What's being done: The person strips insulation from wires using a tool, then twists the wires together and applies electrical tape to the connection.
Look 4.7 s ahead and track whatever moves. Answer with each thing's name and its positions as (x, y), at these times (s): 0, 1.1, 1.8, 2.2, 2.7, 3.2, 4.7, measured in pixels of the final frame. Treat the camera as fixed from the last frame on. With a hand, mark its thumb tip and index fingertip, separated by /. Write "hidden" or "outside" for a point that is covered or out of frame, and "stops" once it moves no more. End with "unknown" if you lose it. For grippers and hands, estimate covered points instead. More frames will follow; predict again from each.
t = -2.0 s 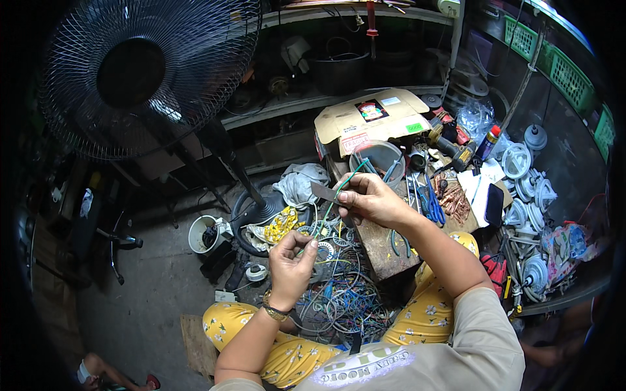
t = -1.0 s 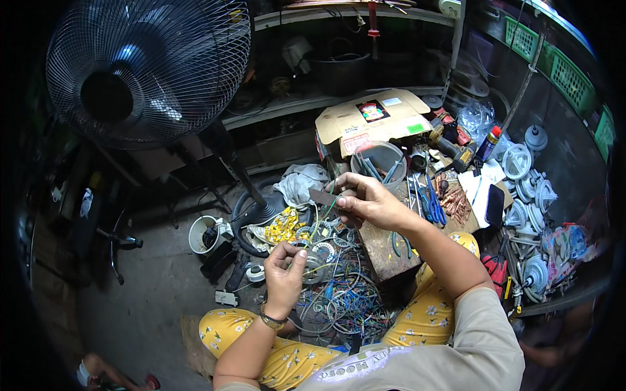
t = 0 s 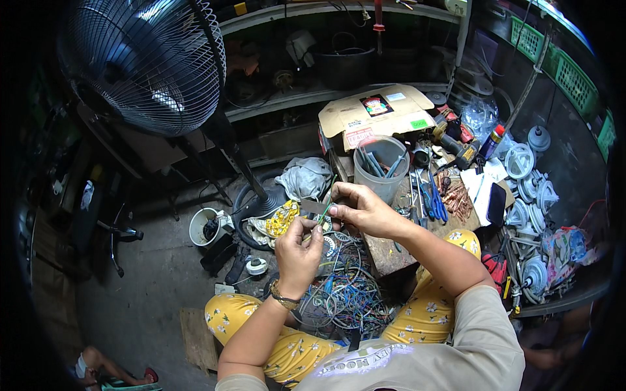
red-handled utility knife: (321, 209) (336, 191) (351, 183) (365, 202) (358, 225) (351, 212) (341, 229)
green-yellow copper-core wire: (322, 217) (329, 213) (319, 216) (324, 206) (321, 215) (295, 220) (329, 246)
left hand: (319, 227)/(315, 228) (316, 239)/(313, 243) (306, 239)/(302, 242) (315, 228)/(309, 220) (320, 222)/(315, 213) (270, 201)/(276, 203) (326, 249)/(318, 242)
right hand: (329, 210)/(329, 207) (347, 190)/(345, 187) (349, 188)/(347, 177) (335, 199)/(340, 204) (329, 208)/(330, 216) (351, 177)/(337, 181) (346, 236)/(335, 219)

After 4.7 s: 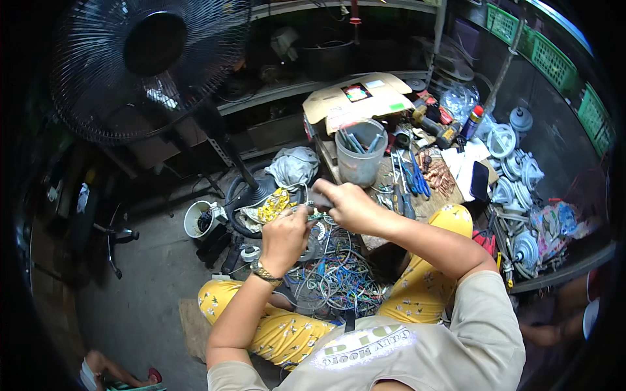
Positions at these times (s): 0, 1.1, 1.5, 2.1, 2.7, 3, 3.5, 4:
red-handled utility knife: (326, 201) (493, 179) (365, 205) (374, 238) (374, 218) (389, 186) (366, 204) (361, 190)
green-yellow copper-core wire: (315, 218) (486, 177) (315, 213) (328, 224) (335, 229) (346, 202) (336, 217) (325, 207)
left hand: (312, 221)/(305, 214) (171, 258)/(169, 257) (275, 215)/(273, 214) (240, 183)/(250, 186) (319, 242)/(306, 234) (301, 231)/(306, 235) (230, 207)/(226, 191) (301, 223)/(309, 223)
right hand: (330, 207)/(319, 192) (495, 182)/(491, 179) (349, 202)/(333, 179) (348, 229)/(343, 228) (364, 222)/(362, 215) (385, 190)/(373, 182) (370, 206)/(355, 203) (361, 199)/(355, 195)

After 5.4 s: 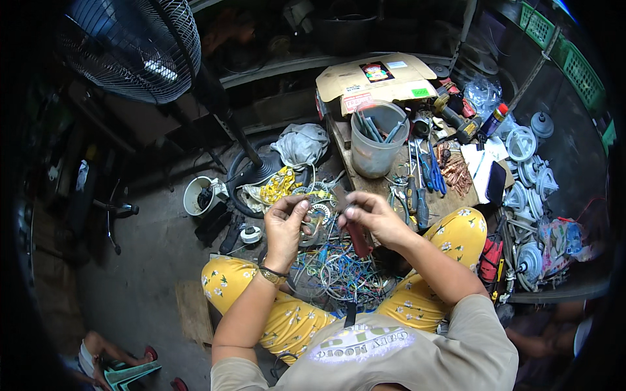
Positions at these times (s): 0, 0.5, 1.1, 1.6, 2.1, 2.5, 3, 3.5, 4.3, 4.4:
red-handled utility knife: (351, 223) (330, 208) (326, 217) (326, 219) (355, 217) (332, 223) (326, 231) (332, 225) (353, 206) (345, 222)
green-yellow copper-core wire: (323, 198) (339, 194) (340, 200) (340, 203) (337, 217) (335, 208) (338, 213) (342, 213) (334, 230) (332, 236)
left hand: (306, 201)/(308, 198) (321, 216)/(317, 217) (325, 224)/(324, 220) (330, 229)/(329, 219) (327, 236)/(326, 236) (322, 239)/(324, 234) (324, 241)/(332, 234) (322, 242)/(327, 238) stops
right hand: (349, 209)/(343, 206) (333, 213)/(327, 201) (332, 220)/(328, 209) (335, 222)/(331, 215) (353, 199)/(351, 197) (341, 224)/(332, 217) (334, 233)/(329, 226) (340, 224)/(336, 219) (346, 225)/(341, 216) (338, 237)/(334, 231)

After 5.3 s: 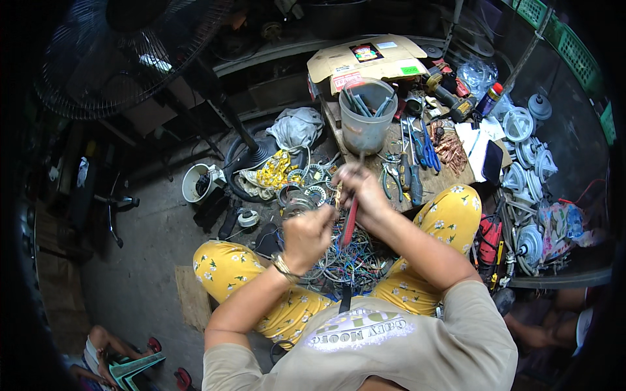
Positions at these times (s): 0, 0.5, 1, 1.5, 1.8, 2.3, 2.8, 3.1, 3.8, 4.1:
red-handled utility knife: (352, 210) (369, 199) (402, 182) (354, 206) (382, 215) (411, 210) (451, 158) (431, 147) (429, 154) (429, 154)
green-yellow copper-core wire: (335, 203) (356, 206) (351, 205) (336, 219) (342, 233) (328, 222) (430, 158) (232, 143) (306, 163) (305, 157)
left hand: (332, 214)/(332, 214) (346, 234)/(341, 243) (282, 241)/(286, 256) (330, 226)/(326, 219) (319, 246)/(316, 241) (251, 232)/(249, 229) (183, 214)/(182, 214) (231, 170)/(239, 172) (288, 155)/(297, 160) (294, 153)/(302, 153)
right hand: (339, 175)/(340, 177) (372, 143)/(372, 146) (415, 133)/(414, 142) (362, 219)/(352, 208) (370, 233)/(370, 227) (411, 209)/(402, 204) (449, 164)/(449, 162) (415, 134)/(422, 109) (314, 166)/(307, 152) (306, 172)/(305, 161)

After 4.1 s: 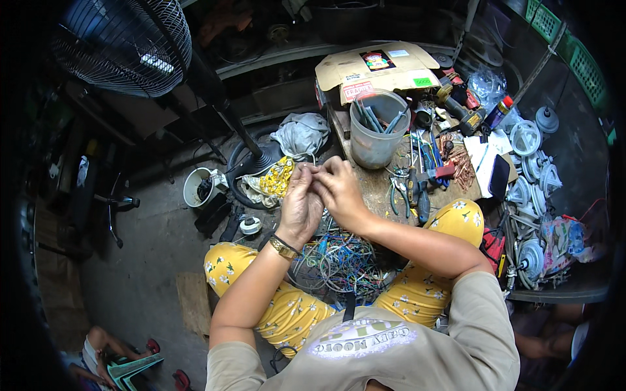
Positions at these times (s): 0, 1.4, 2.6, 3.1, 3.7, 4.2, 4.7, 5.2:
green-yellow copper-core wire: (313, 173) (346, 147) (322, 182) (323, 189) (327, 204) (324, 192) (332, 200) (327, 194)
left hand: (302, 169)/(311, 170) (285, 170)/(275, 147) (313, 179)/(329, 177) (322, 195)/(327, 197) (327, 212)/(331, 216) (317, 190)/(324, 200) (324, 201)/(325, 197) (321, 197)/(333, 200)
right hand: (314, 189)/(313, 177) (340, 152)/(328, 161) (324, 183)/(321, 178) (327, 194)/(327, 184) (340, 207)/(334, 199) (334, 190)/(329, 192) (340, 204)/(340, 200) (334, 189)/(337, 188)

